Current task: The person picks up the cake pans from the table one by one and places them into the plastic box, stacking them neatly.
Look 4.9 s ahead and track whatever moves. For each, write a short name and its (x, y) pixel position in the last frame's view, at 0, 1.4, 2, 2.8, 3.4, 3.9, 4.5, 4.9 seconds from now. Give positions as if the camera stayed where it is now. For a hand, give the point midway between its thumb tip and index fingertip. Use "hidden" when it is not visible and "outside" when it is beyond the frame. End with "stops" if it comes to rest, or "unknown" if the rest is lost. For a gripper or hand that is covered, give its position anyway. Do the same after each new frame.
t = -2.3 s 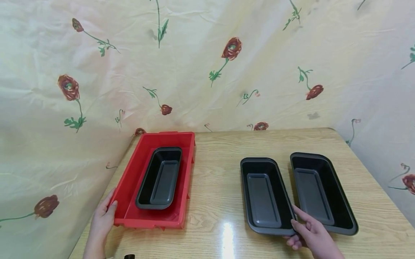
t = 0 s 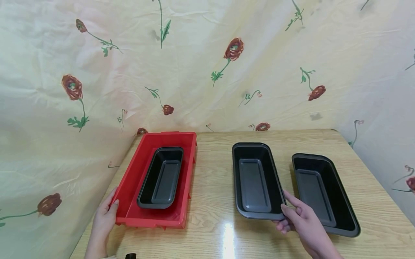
black loaf pan: (257, 180) (249, 175) (243, 172) (237, 172) (234, 170) (232, 170) (230, 171) (228, 171)
right hand: (289, 198) (279, 191) (273, 188) (266, 186) (263, 185) (262, 184) (260, 185) (258, 185)

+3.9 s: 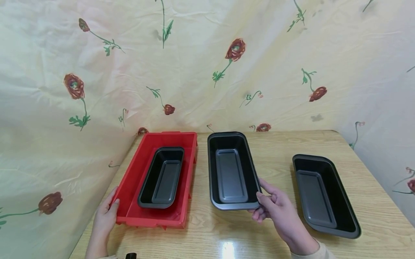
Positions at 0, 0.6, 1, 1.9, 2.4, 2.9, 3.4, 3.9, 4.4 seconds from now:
black loaf pan: (233, 170) (231, 171) (229, 171) (224, 173) (222, 173) (220, 174) (217, 175) (215, 175) (212, 175)
right hand: (263, 185) (261, 185) (259, 186) (254, 186) (253, 186) (250, 186) (246, 187) (244, 187) (242, 187)

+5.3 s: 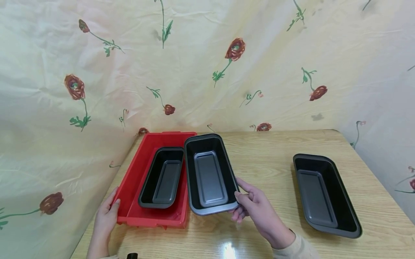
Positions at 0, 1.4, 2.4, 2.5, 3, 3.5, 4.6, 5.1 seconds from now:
black loaf pan: (211, 173) (201, 169) (190, 168) (189, 167) (184, 167) (180, 167) (170, 170) (164, 174)
right hand: (240, 185) (230, 180) (218, 177) (217, 177) (211, 176) (205, 175) (191, 176) (184, 179)

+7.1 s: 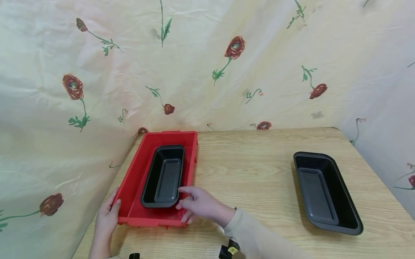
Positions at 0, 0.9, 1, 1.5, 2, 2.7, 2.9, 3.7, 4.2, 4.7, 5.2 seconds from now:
right hand: (185, 196) (226, 190) (230, 191) (243, 193) (261, 193) (289, 197) (294, 199) (320, 197) (338, 200) (347, 201) (364, 204)

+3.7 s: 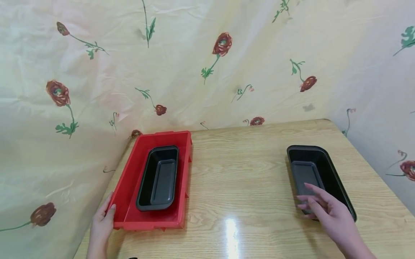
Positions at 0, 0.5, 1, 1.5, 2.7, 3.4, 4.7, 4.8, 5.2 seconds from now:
right hand: (313, 190) (331, 192) (340, 192) (357, 195) (361, 207) (357, 204) (355, 201) stops

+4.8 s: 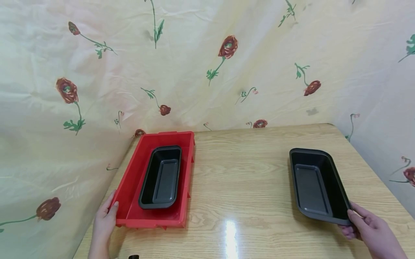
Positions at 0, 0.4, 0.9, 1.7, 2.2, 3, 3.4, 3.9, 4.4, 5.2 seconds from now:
black loaf pan: (320, 185) (321, 185) (320, 185) (318, 183) (315, 181) (308, 178) (303, 178) (300, 177) (296, 176) (294, 176)
right hand: (358, 206) (356, 207) (355, 207) (355, 205) (352, 203) (345, 200) (340, 198) (337, 197) (329, 193) (329, 194)

